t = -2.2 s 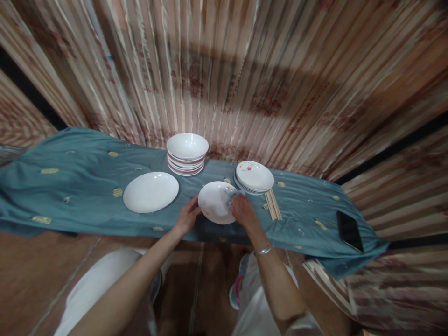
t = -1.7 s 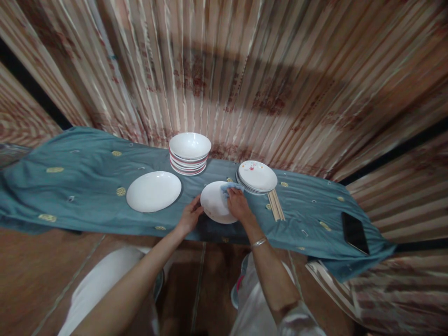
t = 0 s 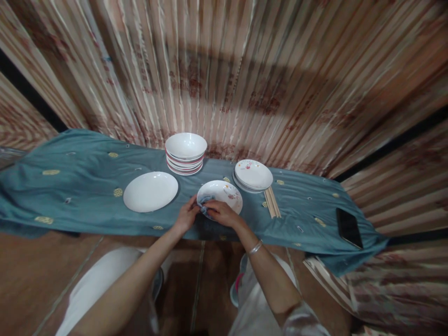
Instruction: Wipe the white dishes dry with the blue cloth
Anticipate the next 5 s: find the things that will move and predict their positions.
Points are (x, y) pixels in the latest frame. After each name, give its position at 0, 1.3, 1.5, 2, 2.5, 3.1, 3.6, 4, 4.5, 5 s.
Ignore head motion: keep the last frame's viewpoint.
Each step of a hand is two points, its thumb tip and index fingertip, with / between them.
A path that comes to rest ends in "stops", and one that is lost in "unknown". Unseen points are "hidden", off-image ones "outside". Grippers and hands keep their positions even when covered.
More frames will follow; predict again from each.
blue cloth: (204, 203) (232, 193) (230, 191) (224, 188) (215, 182) (199, 191) (205, 211) (218, 217) (236, 203) (235, 194)
left hand: (203, 207)/(205, 195) (204, 205)/(205, 194) (204, 206)/(204, 194) (204, 206)/(205, 194) (203, 208)/(205, 194) (203, 206)/(204, 195) (202, 205)/(204, 195) (204, 204)/(202, 194) (204, 203)/(201, 193) (203, 202)/(197, 192)
right hand: (208, 212)/(199, 209) (236, 203)/(229, 198) (235, 200)/(228, 193) (229, 194)/(224, 185) (218, 193)/(211, 182) (203, 203)/(195, 192) (208, 217)/(198, 214) (227, 222)/(214, 223) (242, 212)/(230, 211) (242, 203)/(231, 198)

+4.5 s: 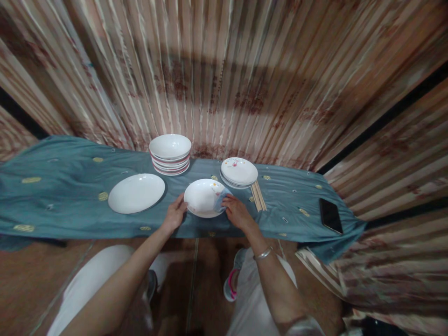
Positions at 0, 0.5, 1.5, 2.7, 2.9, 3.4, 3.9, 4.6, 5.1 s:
white dish with floral print: (206, 198) (206, 198) (206, 198) (205, 198) (206, 198) (205, 199) (191, 192) (198, 197) (201, 193)
blue cloth: (223, 200) (222, 191) (220, 188) (220, 193) (221, 193) (228, 189) (225, 184) (182, 191) (189, 177)
left hand: (190, 202)/(189, 193) (190, 201)/(184, 192) (198, 204)/(189, 193) (206, 220)/(213, 216) (208, 219)/(214, 218) (206, 213)/(212, 214) (175, 193)/(178, 190) (181, 198)/(186, 190) (184, 193)/(185, 192)
right hand: (228, 208)/(217, 208) (228, 200)/(219, 196) (225, 196)/(217, 193) (227, 200)/(218, 199) (227, 199)/(218, 198) (233, 188)/(227, 186) (232, 184)/(227, 182) (182, 209)/(177, 198) (188, 190)/(185, 181)

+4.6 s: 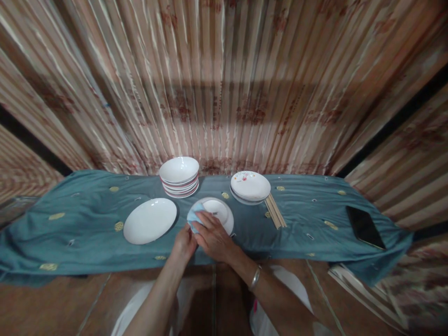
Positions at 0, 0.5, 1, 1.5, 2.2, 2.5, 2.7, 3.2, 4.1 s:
blue cloth: (195, 215) (201, 199) (223, 191) (229, 213) (218, 234) (203, 232) (193, 225) (185, 218) (211, 200)
left hand: (195, 221)/(198, 212) (197, 216)/(198, 216) (193, 216)/(196, 209) (190, 221)/(196, 212) (192, 226)/(193, 218) (186, 225)/(195, 220) (183, 226)/(192, 222) (187, 225)/(192, 220) unknown
right hand: (196, 235)/(190, 223) (201, 213)/(197, 204) (224, 202)/(221, 192) (223, 224)/(227, 210) (210, 253)/(212, 233) (201, 256)/(196, 240) (197, 246)/(189, 235) (188, 225)/(186, 224) (211, 202)/(210, 200)

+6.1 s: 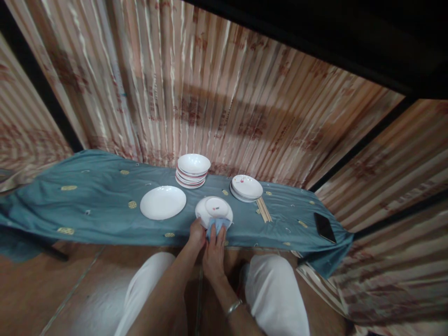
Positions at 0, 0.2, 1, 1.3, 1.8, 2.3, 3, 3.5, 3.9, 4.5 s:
blue cloth: (218, 227) (210, 221) (197, 205) (200, 200) (210, 195) (226, 198) (229, 212) (212, 210) (213, 204) (222, 203)
right hand: (209, 242)/(212, 225) (206, 241)/(204, 224) (197, 213)/(193, 210) (199, 206)/(197, 203) (210, 200)/(208, 197) (224, 205)/(225, 199) (223, 222)/(224, 213) (210, 218)/(210, 210) (210, 210)/(210, 203) (218, 212)/(217, 205)

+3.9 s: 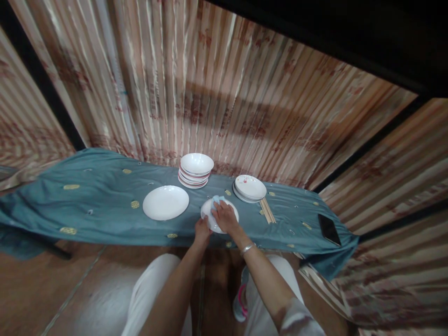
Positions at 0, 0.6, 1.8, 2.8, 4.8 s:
blue cloth: (216, 204) (225, 204) (208, 207) (230, 203) (201, 206)
right hand: (213, 211)/(213, 203) (221, 213)/(220, 206) (210, 215)/(206, 208) (230, 205)/(227, 201) (201, 216)/(198, 213)

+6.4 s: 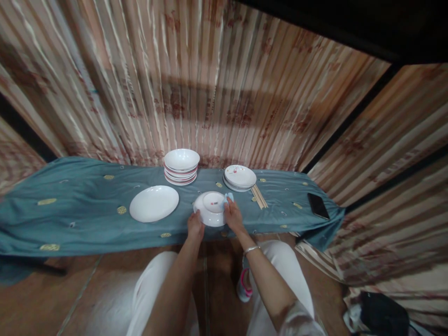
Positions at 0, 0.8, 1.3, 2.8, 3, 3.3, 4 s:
blue cloth: (229, 198) (226, 214) (217, 217) (194, 198) (198, 194) (210, 191) (223, 199)
right hand: (226, 204)/(226, 197) (215, 224)/(225, 211) (211, 232)/(213, 217) (193, 203)/(193, 200) (196, 199)/(196, 195) (208, 196)/(208, 190) (221, 208)/(220, 200)

